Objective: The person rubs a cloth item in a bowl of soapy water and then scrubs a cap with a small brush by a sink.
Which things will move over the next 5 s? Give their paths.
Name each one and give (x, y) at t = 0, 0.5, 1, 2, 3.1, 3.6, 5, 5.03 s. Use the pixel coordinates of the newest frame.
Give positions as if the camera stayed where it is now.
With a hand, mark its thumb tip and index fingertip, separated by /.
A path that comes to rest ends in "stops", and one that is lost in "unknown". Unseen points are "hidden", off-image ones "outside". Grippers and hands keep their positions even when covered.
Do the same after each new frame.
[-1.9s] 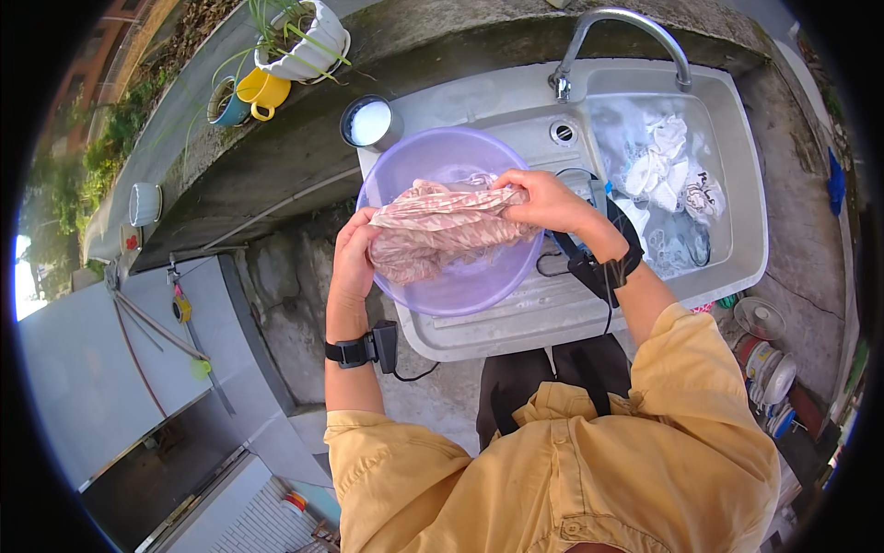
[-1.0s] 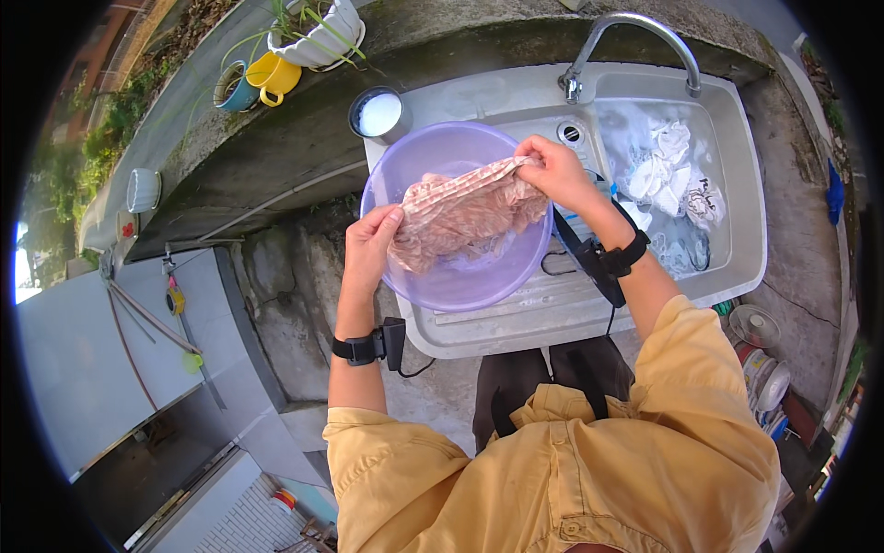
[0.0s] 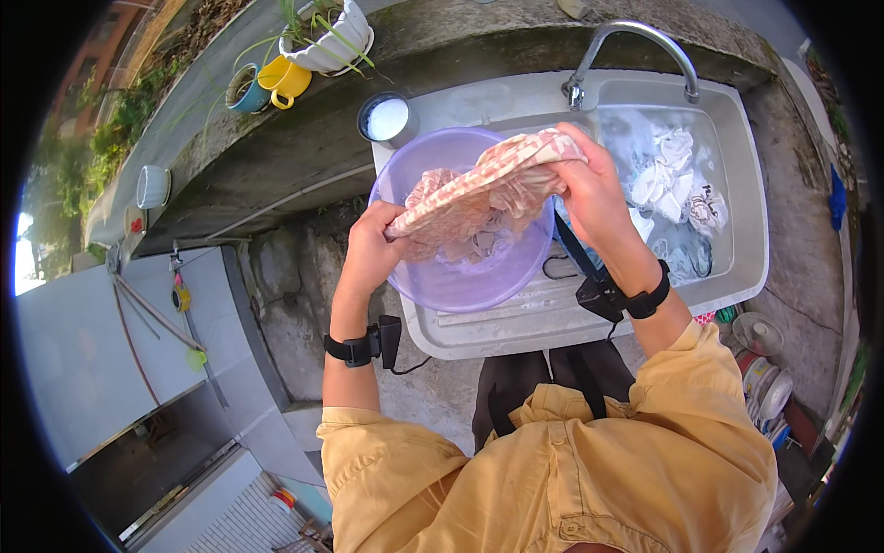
pink houndstooth cloth: (477, 194) (473, 204) (457, 212) (446, 232) (468, 219) (462, 219) (469, 211) (473, 209)
left hand: (409, 235)/(406, 216) (383, 249)/(387, 245) (377, 234)/(370, 241) (371, 211)/(412, 195) (405, 135)/(400, 134) (505, 212)/(497, 208) (468, 223)/(485, 227) (470, 222)/(488, 228)
right hand: (546, 157)/(533, 142) (578, 138)/(562, 122) (544, 177)/(532, 160) (526, 193)/(524, 189) (523, 227)/(516, 216) (518, 222)/(512, 211) (467, 239)/(476, 238) (471, 234)/(480, 236)

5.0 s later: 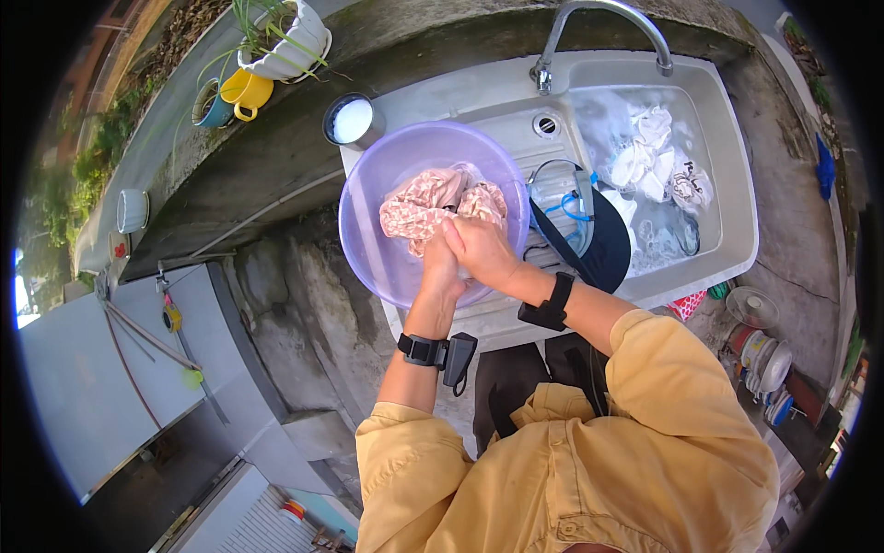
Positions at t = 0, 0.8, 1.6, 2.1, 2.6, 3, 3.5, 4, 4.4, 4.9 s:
pink houndstooth cloth: (439, 207) (427, 223) (429, 220) (429, 209) (438, 212) (435, 210) (438, 218) (440, 216) (451, 229) (434, 203)
left hand: (438, 221)/(457, 225) (438, 232)/(447, 243) (429, 267)/(433, 224) (412, 220)/(444, 219) (428, 217)/(446, 219) (426, 215)/(444, 217) (406, 206)/(430, 209) (434, 224)/(419, 221) (451, 215)/(422, 180) (426, 243)/(403, 200)
right hand: (438, 234)/(449, 235) (456, 215)/(456, 207) (470, 252)/(454, 225) (430, 247)/(427, 232) (443, 243)/(451, 236) (447, 228)/(455, 221) (447, 224)/(448, 209) (472, 243)/(466, 234) (489, 226)/(483, 217) (486, 225)/(483, 216)

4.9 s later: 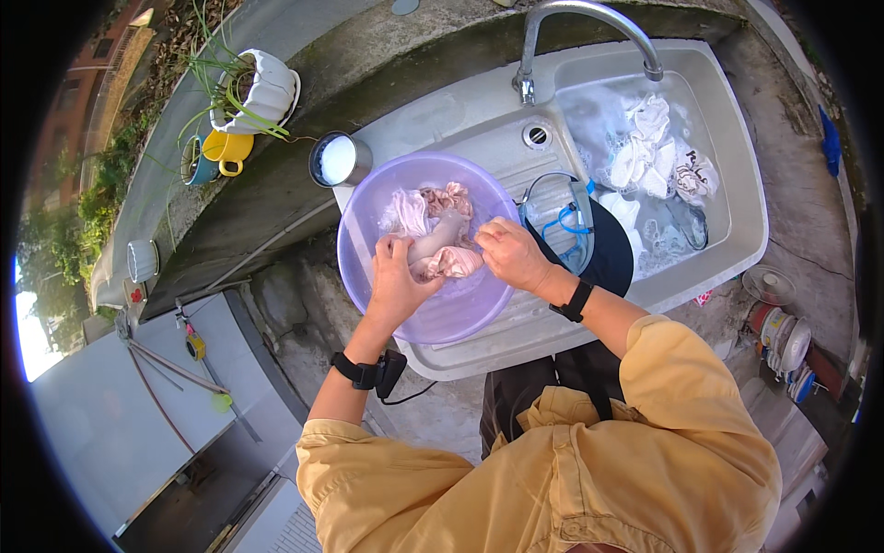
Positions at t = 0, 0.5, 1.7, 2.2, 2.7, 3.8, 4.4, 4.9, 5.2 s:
pink houndstooth cloth: (434, 232) (440, 227) (439, 227) (442, 223) (452, 239) (415, 253) (439, 249) (422, 269) (436, 244)
left hand: (430, 272)/(403, 233) (472, 269)/(458, 218) (456, 278)/(435, 219) (455, 231)/(426, 210) (443, 211)/(417, 200) (356, 245)/(374, 253) (391, 249)/(397, 245) (409, 233)/(414, 228) (398, 255)/(405, 247)
right hand: (487, 250)/(483, 242) (484, 255)/(482, 247) (486, 252)/(481, 245) (491, 249)/(487, 244) (484, 256)/(485, 253) (480, 214)/(463, 185) (479, 194)/(482, 199) (444, 253)/(428, 235) (461, 207)/(444, 197)

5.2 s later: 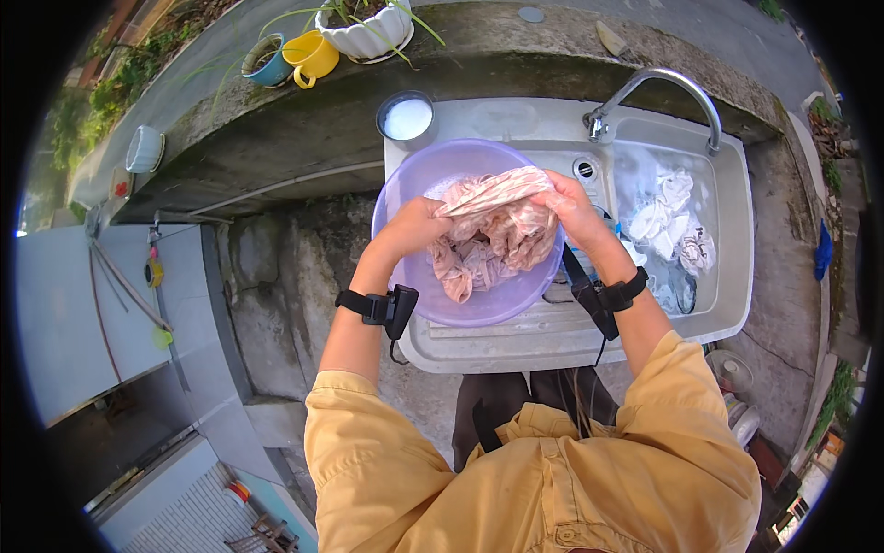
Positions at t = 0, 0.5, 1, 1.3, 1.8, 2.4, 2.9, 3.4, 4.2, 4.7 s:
pink houndstooth cloth: (490, 225) (465, 224) (506, 220) (492, 217) (491, 217) (475, 242) (488, 226) (482, 232) (492, 229) (483, 219)
left hand: (445, 226)/(450, 221) (381, 228)/(393, 222) (476, 229)/(472, 214) (465, 212)/(485, 219) (458, 202)/(476, 211) (432, 217)/(435, 220) (454, 209)/(472, 213) (417, 211)/(421, 205) (451, 232)/(457, 219) (466, 221)/(482, 226)
right hand: (533, 198)/(518, 184) (544, 222)/(540, 205) (537, 219)/(532, 204) (468, 234)/(471, 233) (473, 211)/(475, 218) (497, 213)/(494, 207) (474, 214)/(476, 220) (535, 215)/(540, 212) (530, 218)/(529, 200) (474, 239)/(479, 243)

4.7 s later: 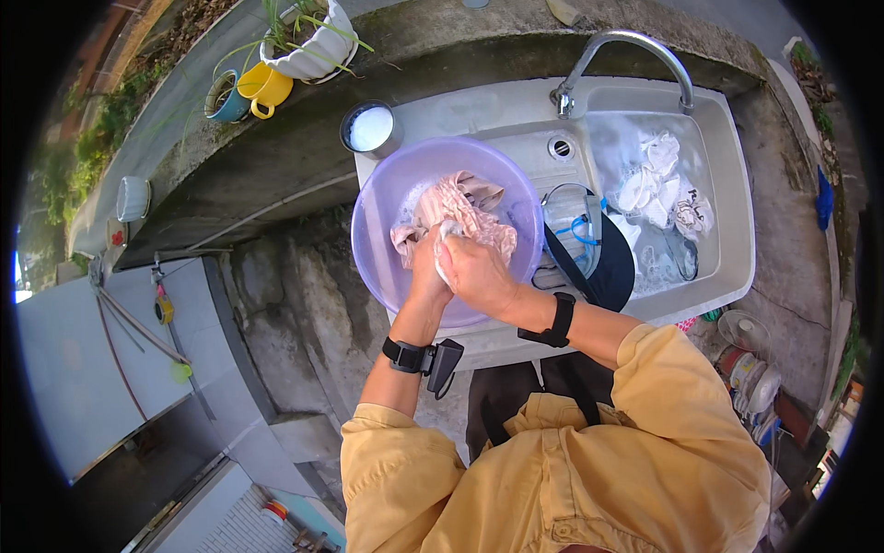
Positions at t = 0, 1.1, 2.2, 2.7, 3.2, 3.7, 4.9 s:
pink houndstooth cloth: (456, 218) (447, 210) (445, 206) (463, 214) (443, 194) (464, 208) (460, 216)
left hand: (440, 222)/(458, 225) (446, 251)/(430, 215) (432, 244)/(441, 206) (461, 260)/(450, 199) (434, 241)/(426, 206) (466, 248)/(450, 190) (371, 132)/(365, 131)
right hand: (447, 241)/(455, 243) (507, 243)/(505, 236) (501, 245)/(501, 239) (501, 246)/(503, 239) (500, 243)/(501, 237) (497, 247)/(497, 240) (609, 270)/(613, 273)

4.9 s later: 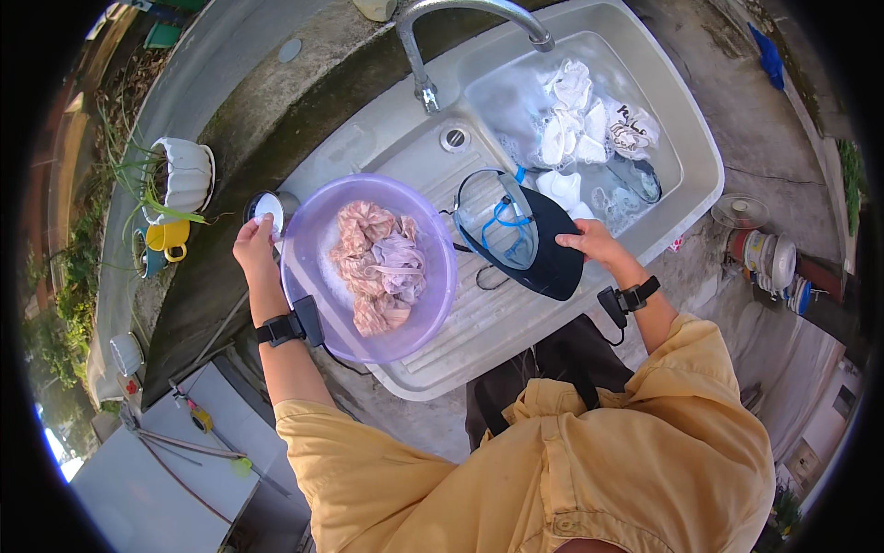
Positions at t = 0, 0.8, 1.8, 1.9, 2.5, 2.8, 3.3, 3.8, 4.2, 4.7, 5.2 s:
navy and blue visor cap: (519, 235) (497, 245) (500, 234) (502, 237) (521, 249) (523, 252) (514, 256) (507, 240) (527, 267) stops
left hand: (272, 218)/(268, 218) (518, 251)/(509, 238) (515, 259)/(507, 240) (511, 258)/(502, 236) (401, 258)/(408, 261) (292, 205)/(277, 207) (269, 210)/(264, 215) (528, 253)/(523, 256) (531, 221)/(520, 214) (502, 225)/(499, 234) (482, 243)/(488, 246)
right hand: (558, 238)/(566, 235) (548, 243)/(544, 235) (557, 194)/(536, 206) (555, 195)/(532, 209) (533, 245)/(519, 234) (543, 246)/(529, 235) (530, 252)/(518, 239) (534, 256)/(517, 238) (535, 253)/(523, 242) (533, 242)/(533, 205) (531, 255)/(521, 230)

